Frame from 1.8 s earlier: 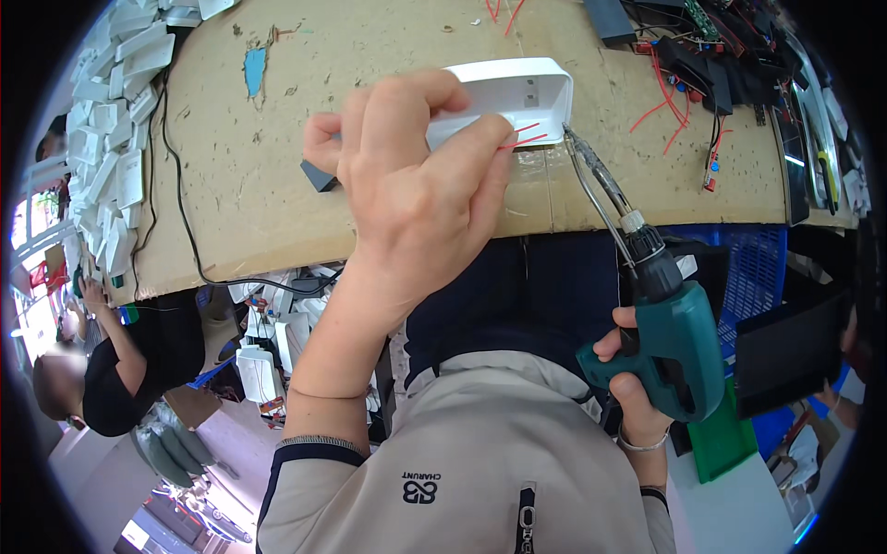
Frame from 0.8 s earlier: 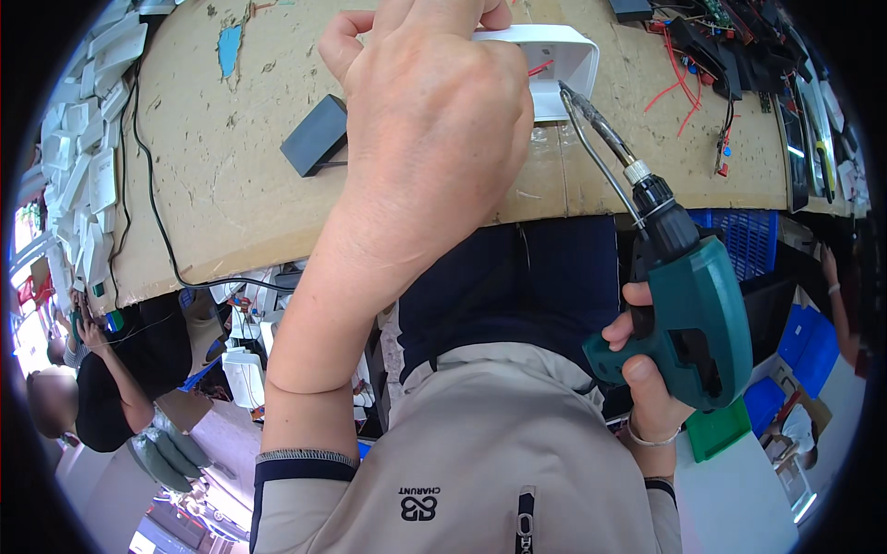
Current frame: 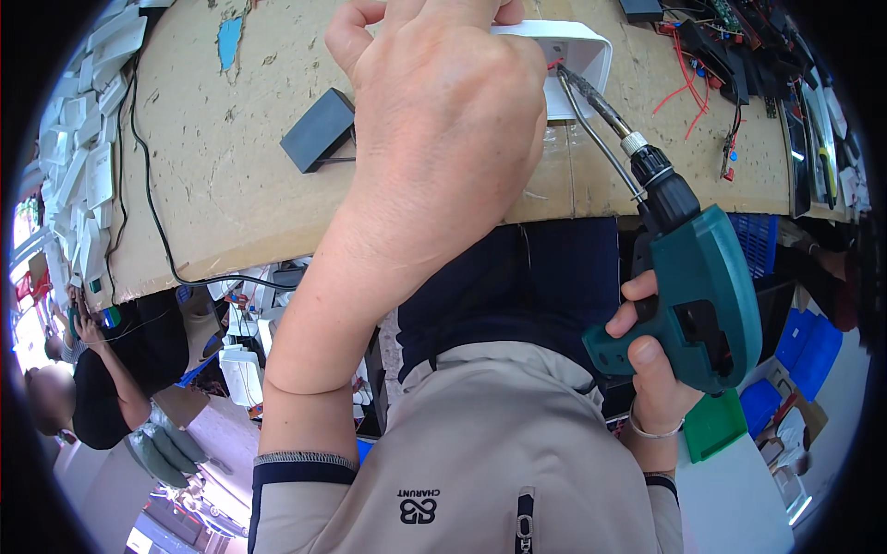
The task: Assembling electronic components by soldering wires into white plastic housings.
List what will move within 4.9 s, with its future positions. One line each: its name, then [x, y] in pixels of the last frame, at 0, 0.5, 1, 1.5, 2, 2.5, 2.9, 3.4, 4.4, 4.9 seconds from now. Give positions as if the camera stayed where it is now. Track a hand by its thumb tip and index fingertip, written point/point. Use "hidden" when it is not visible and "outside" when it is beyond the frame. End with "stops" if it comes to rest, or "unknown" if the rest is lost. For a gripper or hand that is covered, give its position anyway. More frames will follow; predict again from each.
teal soldering gun: [693, 267] [692, 266] [692, 267] [693, 275] [693, 283] [723, 312] [730, 314] [718, 315] [695, 281] [695, 266]
white plastic housing: [534, 71] [534, 71] [532, 71] [530, 70] [529, 71] [523, 69] [514, 69] [514, 69] [528, 67] [532, 65]
left hand: [552, 55]/[539, 49] [539, 61]/[533, 53] [546, 62]/[551, 48] [534, 63]/[547, 45] [524, 80]/[541, 55] [505, 104]/[530, 73] [505, 125]/[549, 101] [518, 118]/[542, 101] [517, 63]/[510, 59] [519, 61]/[510, 60]
right hand: [641, 337]/[657, 264] [638, 339]/[657, 272] [635, 344]/[655, 275] [638, 350]/[655, 270] [641, 357]/[657, 270] [662, 387]/[692, 288] [671, 386]/[698, 286] [659, 384]/[681, 293] [639, 350]/[658, 262] [642, 332]/[657, 246]

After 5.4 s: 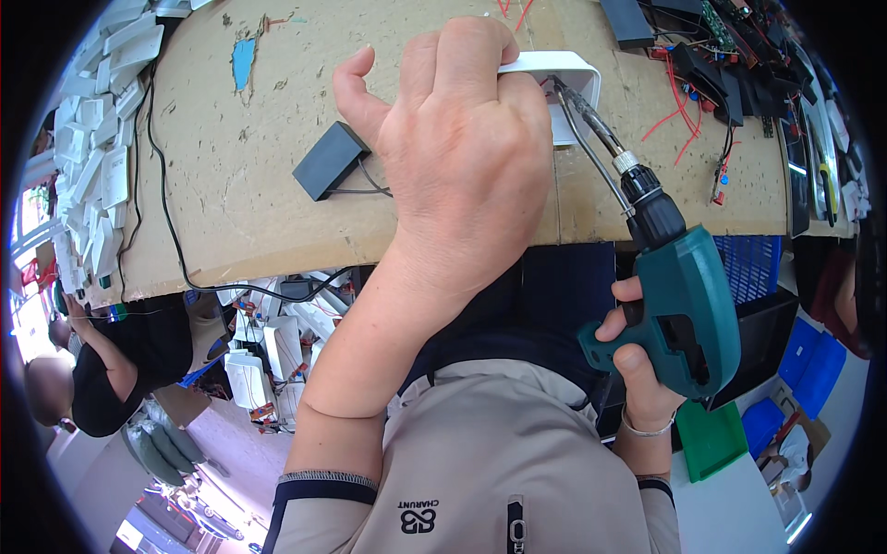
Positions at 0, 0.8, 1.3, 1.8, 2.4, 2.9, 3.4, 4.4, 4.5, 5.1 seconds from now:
teal soldering gun: [679, 283] [679, 280] [677, 282] [689, 314] [725, 336] [747, 330] [737, 339] [747, 282] [746, 279] [757, 311]
white plastic housing: [525, 98] [525, 98] [525, 97] [523, 98] [503, 99] [163, 321] [276, 306] hidden hidden hidden
black box with circuit board and red wires: [330, 161] [331, 160] [332, 159] [333, 162] [316, 167] [201, 368] [312, 294] hidden hidden hidden
white plastic housing: hidden hidden hidden hidden hidden hidden hidden outside outside [533, 116]
right hand: [621, 348]/[645, 268] [608, 349]/[642, 286] [614, 346]/[648, 266] [630, 377]/[656, 289] [661, 400]/[700, 303] [700, 381]/[704, 295] [687, 387]/[713, 297] [714, 331]/[724, 252] [713, 330]/[723, 252] [719, 353]/[727, 269]

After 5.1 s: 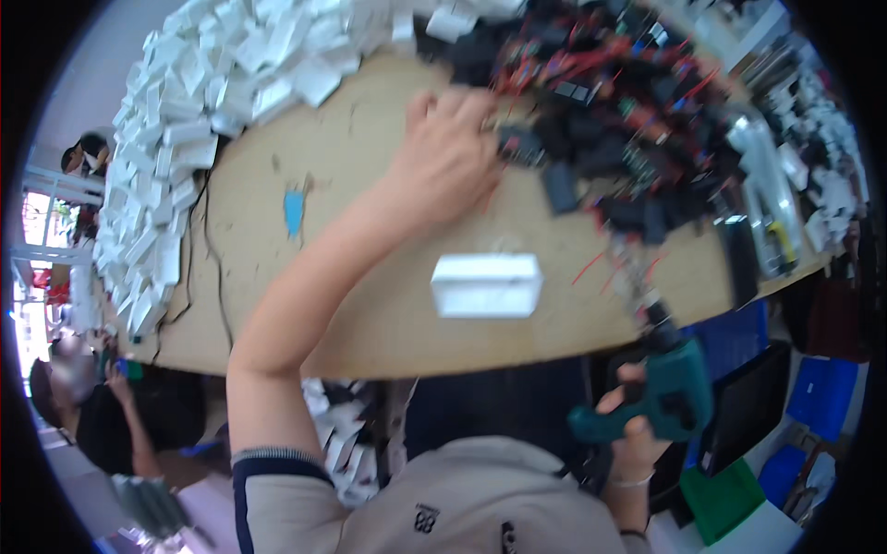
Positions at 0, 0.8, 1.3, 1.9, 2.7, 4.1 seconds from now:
teal soldering gun: [672, 381] [619, 367] [618, 379] [616, 420] [619, 429] [611, 362]
black box with circuit board and red wires: [492, 136] [437, 380] [491, 375] [493, 386] [522, 424] [347, 343]
left hand: [489, 168]/[488, 151] [428, 311]/[421, 316] [445, 386]/[451, 392] [471, 398]/[466, 398] [482, 435]/[486, 430] [454, 332]/[461, 325]
right hand: [634, 418]/[647, 357] [630, 434]/[587, 324] [632, 439]/[535, 337] [596, 496]/[598, 341] [588, 498]/[589, 366] [588, 421]/[586, 304]

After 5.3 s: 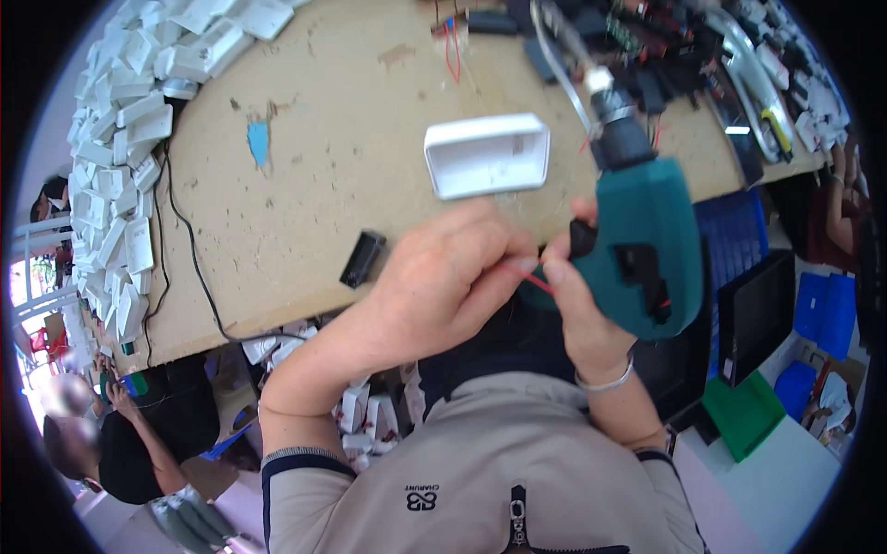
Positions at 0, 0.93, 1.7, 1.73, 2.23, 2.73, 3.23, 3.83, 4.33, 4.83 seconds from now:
teal soldering gun: [640, 215] [621, 193] [659, 202] [669, 207] [682, 313] [664, 317] [646, 303] [640, 292] stops
white plastic housing: [486, 157] [486, 157] [486, 157] [486, 157] [500, 160] stops
left hand: [511, 267]/[516, 261] [495, 225]/[497, 212] [492, 227]/[494, 217] [496, 228]/[499, 217] [502, 182]/[498, 176] [501, 170]/[496, 167] stops
right hand: [545, 269]/[573, 210] [594, 233]/[585, 165] [636, 250]/[616, 169] [642, 256]/[622, 174] [643, 360]/[655, 296] [617, 366]/[636, 301] [609, 352]/[627, 295] [600, 343]/[621, 286] [601, 345]/[618, 296] [593, 353]/[625, 290]

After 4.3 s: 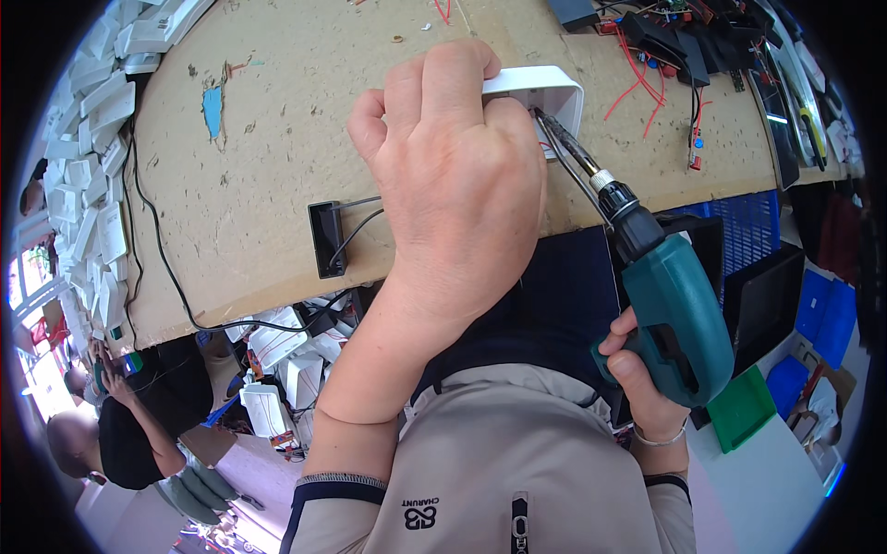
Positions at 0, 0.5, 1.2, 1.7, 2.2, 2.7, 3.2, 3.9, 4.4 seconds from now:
teal soldering gun: [668, 294] [667, 291] [671, 300] [666, 293] [664, 293] [670, 297] [724, 337] [730, 324] [725, 321]
white plastic housing: [513, 115] [510, 114] [508, 113] [509, 113] [508, 114] [507, 113] [506, 114] [502, 116] [492, 119]
right hand: [613, 356]/[639, 294] [602, 363]/[648, 289] [610, 371]/[637, 300] [603, 363]/[639, 293] [598, 362]/[652, 284] [609, 366]/[650, 289] [655, 406]/[673, 318] [666, 394]/[685, 294] [661, 388]/[683, 295]

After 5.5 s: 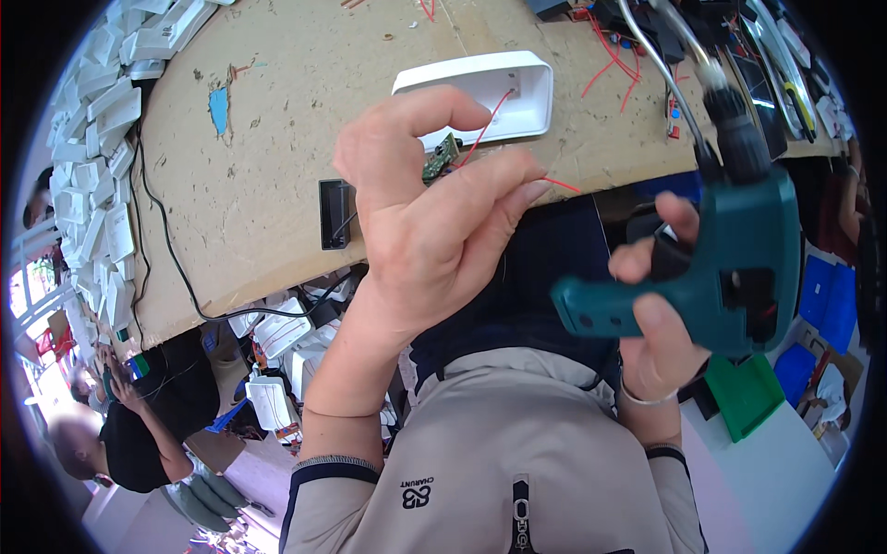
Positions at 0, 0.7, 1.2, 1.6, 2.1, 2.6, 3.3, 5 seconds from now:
teal soldering gun: [741, 235] [708, 183] [742, 228] [695, 336] [651, 301] [645, 280] [646, 260] [661, 284]
white plastic housing: [474, 100] [474, 100] [474, 100] [488, 98] stops
left hand: [516, 188]/[519, 165] [538, 221]/[547, 203] [502, 187]/[516, 179] [483, 114]/[484, 111] [482, 98]/[480, 91] stops
right hand: [642, 300]/[691, 194] [595, 232]/[650, 152] [639, 258]/[687, 189] [617, 372]/[644, 305] [590, 340]/[616, 286] [584, 326]/[614, 268] [585, 313]/[610, 260] [592, 338]/[619, 273]

